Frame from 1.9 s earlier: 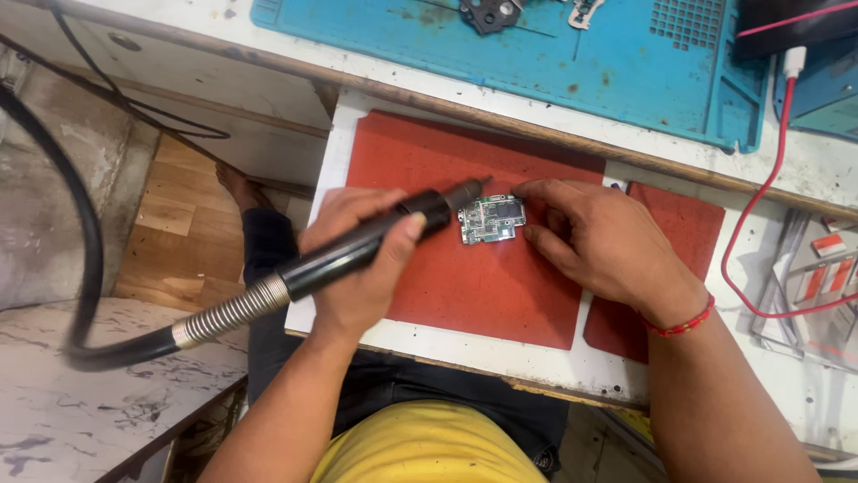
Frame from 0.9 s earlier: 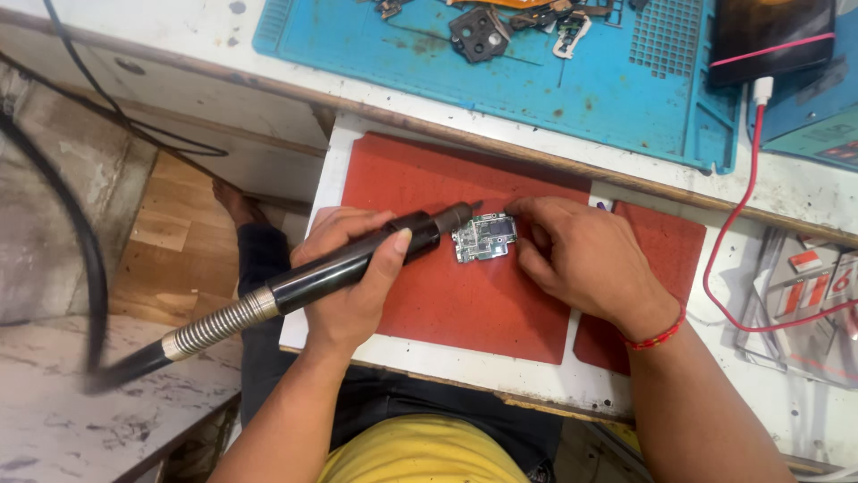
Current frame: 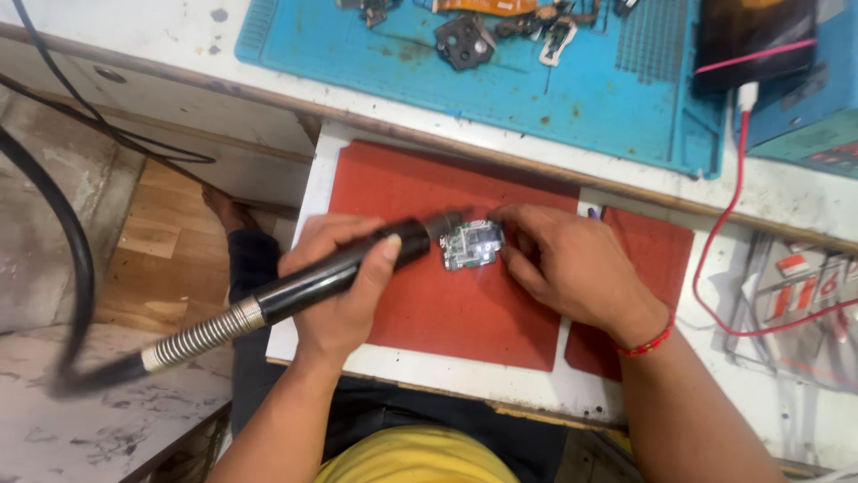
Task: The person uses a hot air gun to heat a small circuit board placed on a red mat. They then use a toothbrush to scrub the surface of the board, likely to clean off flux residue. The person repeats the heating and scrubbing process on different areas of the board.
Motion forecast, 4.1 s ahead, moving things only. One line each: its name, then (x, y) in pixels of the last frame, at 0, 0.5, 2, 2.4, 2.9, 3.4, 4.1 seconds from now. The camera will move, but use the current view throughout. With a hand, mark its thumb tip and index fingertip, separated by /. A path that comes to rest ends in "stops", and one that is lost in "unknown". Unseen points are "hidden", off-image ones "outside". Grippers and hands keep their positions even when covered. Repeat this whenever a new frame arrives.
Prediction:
black hot air gun: (332, 274) (327, 273) (308, 269) (331, 294) (332, 283) (353, 294) (340, 287)
small green circuit board: (472, 244) (471, 235) (483, 232) (489, 224) (480, 234) (476, 239) (477, 244)
left hand: (390, 237)/(373, 220) (379, 241)/(366, 226) (360, 230)/(352, 226) (394, 271)/(382, 251) (391, 255)/(382, 238) (417, 277)/(404, 255) (399, 264)/(389, 242)
right hand: (508, 250)/(495, 211) (510, 242)/(493, 205) (510, 257)/(497, 206) (515, 247)/(502, 199) (512, 256)/(496, 208) (518, 253)/(513, 215) (517, 256)/(509, 216)

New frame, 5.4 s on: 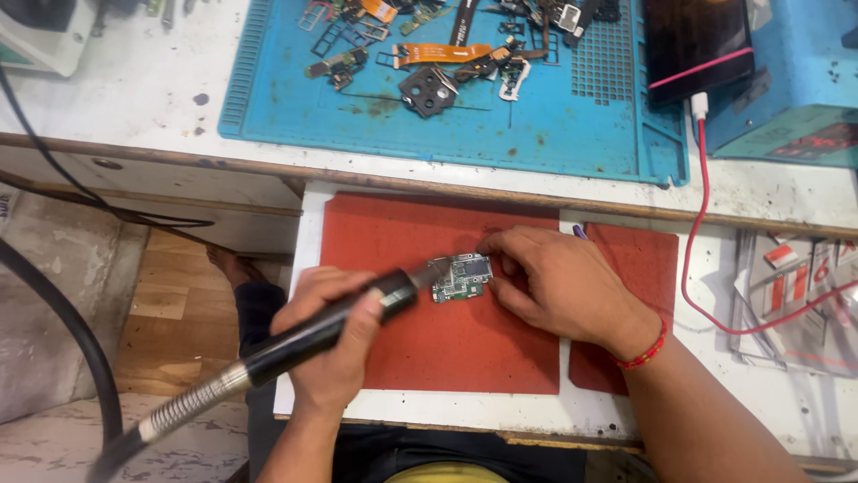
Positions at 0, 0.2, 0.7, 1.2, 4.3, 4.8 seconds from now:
black hot air gun: (322, 330) (318, 325) (319, 327) (313, 328) hidden (352, 343)
small green circuit board: (460, 276) (461, 277) (461, 277) (458, 279) (481, 292) (474, 276)
left hand: (379, 301)/(370, 285) (366, 290)/(356, 275) (374, 294)/(366, 282) (364, 294)/(356, 280) unknown
right hand: (498, 286)/(488, 250) (500, 283)/(488, 248) (500, 284)/(488, 247) (497, 286)/(487, 250) (511, 303)/(511, 269) (511, 284)/(503, 251)

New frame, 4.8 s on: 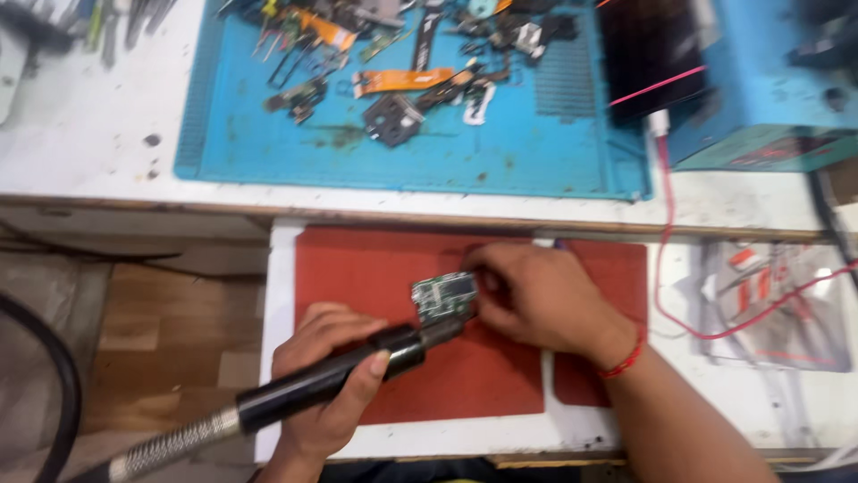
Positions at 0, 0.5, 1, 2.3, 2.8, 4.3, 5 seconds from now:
black hot air gun: (327, 378) (280, 371) (303, 393) (299, 366) (294, 358) (292, 339) (287, 330)
left hand: (370, 356)/(365, 327) (341, 351)/(339, 325) (353, 373)/(349, 343) (353, 347)/(347, 318) (356, 346)/(349, 316) (363, 337)/(353, 304) (360, 332)/(345, 299)
right hand: (480, 301)/(469, 270) (483, 312)/(471, 280) (478, 320)/(469, 286) (476, 304)/(465, 268) stops

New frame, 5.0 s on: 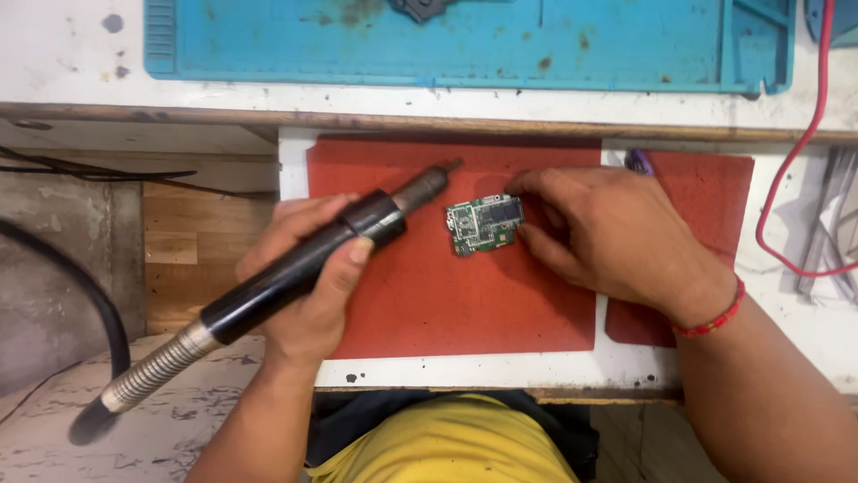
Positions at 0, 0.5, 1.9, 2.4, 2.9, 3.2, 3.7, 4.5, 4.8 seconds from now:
black hot air gun: (300, 268) (295, 281) (322, 283) (308, 273) (319, 292) (339, 315) (332, 307) (338, 299) (312, 288)
left hand: (388, 270)/(368, 229) (379, 274)/(364, 233) (403, 285)/(387, 238) (392, 276)/(383, 239) (392, 283)/(378, 239) (402, 296)/(386, 252) (397, 281)/(383, 240) (410, 290)/(397, 248) (381, 269)/(368, 232)

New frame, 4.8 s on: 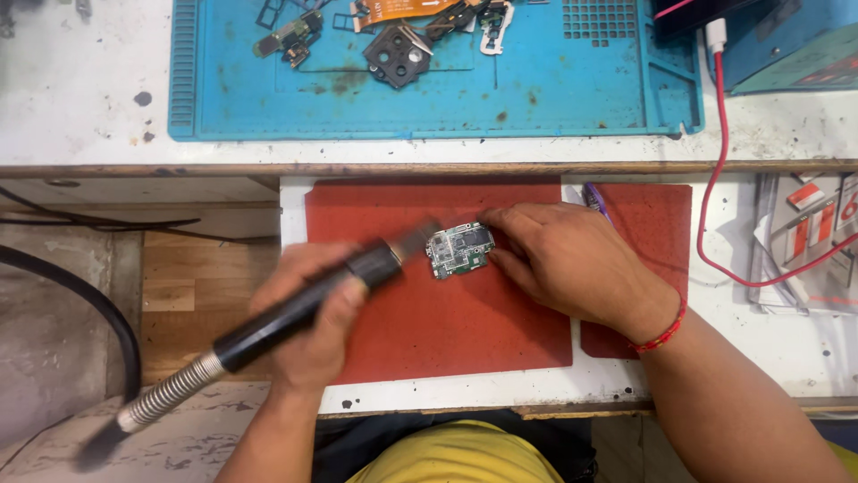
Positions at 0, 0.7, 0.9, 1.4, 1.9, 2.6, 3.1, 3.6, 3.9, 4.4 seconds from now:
black hot air gun: (303, 307) (310, 325) (315, 326) (314, 327) (309, 328) (319, 324) (328, 324) (332, 327) (329, 324) (322, 327)
small green circuit board: (460, 250) (471, 248) (469, 243) (472, 235) (472, 239) (455, 254) (460, 256) stops
left hand: (364, 288)/(352, 257) (367, 300)/(363, 273) (367, 295)/(361, 270) (368, 298)/(361, 272) (365, 302)/(357, 276) (372, 301)/(359, 268) (383, 300)/(366, 264) (388, 305)/(372, 265) (389, 304)/(373, 267) (382, 303)/(372, 272)
right hand: (496, 256)/(487, 221) (497, 273)/(487, 215) (490, 275)/(480, 220) (498, 256)/(485, 209) (510, 248)/(497, 209) (495, 260)/(487, 221) (501, 259)/(491, 222) stops

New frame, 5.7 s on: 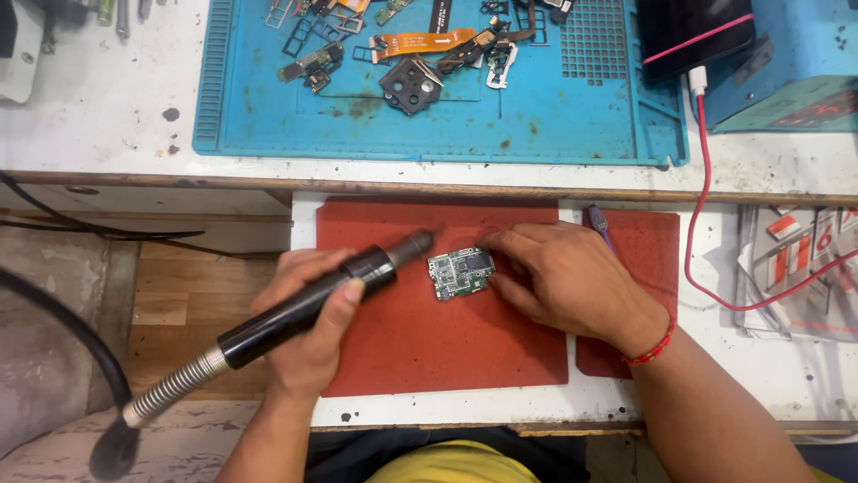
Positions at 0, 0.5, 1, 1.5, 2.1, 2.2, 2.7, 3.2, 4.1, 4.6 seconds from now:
black hot air gun: (303, 309) (308, 302) (308, 307) (303, 312) (323, 339) (310, 312) (314, 308) (312, 329) (323, 334) (316, 338)
left hand: (372, 301)/(365, 276) (378, 299)/(366, 274) (374, 309)/(370, 280) (370, 306)/(366, 284) (379, 316)/(373, 287) (377, 315)/(369, 285) (383, 313)/(376, 282) (377, 326)/(371, 294) (382, 322)/(377, 294) (371, 318)/(368, 292)
right hand: (495, 277)/(483, 242) (495, 277)/(487, 242) (495, 276)/(483, 240) (496, 271)/(487, 236) (493, 277)/(486, 239) (493, 276)/(487, 240) (493, 277)/(488, 241) (595, 213)/(592, 209) (503, 278)/(487, 237) (496, 282)/(490, 241)

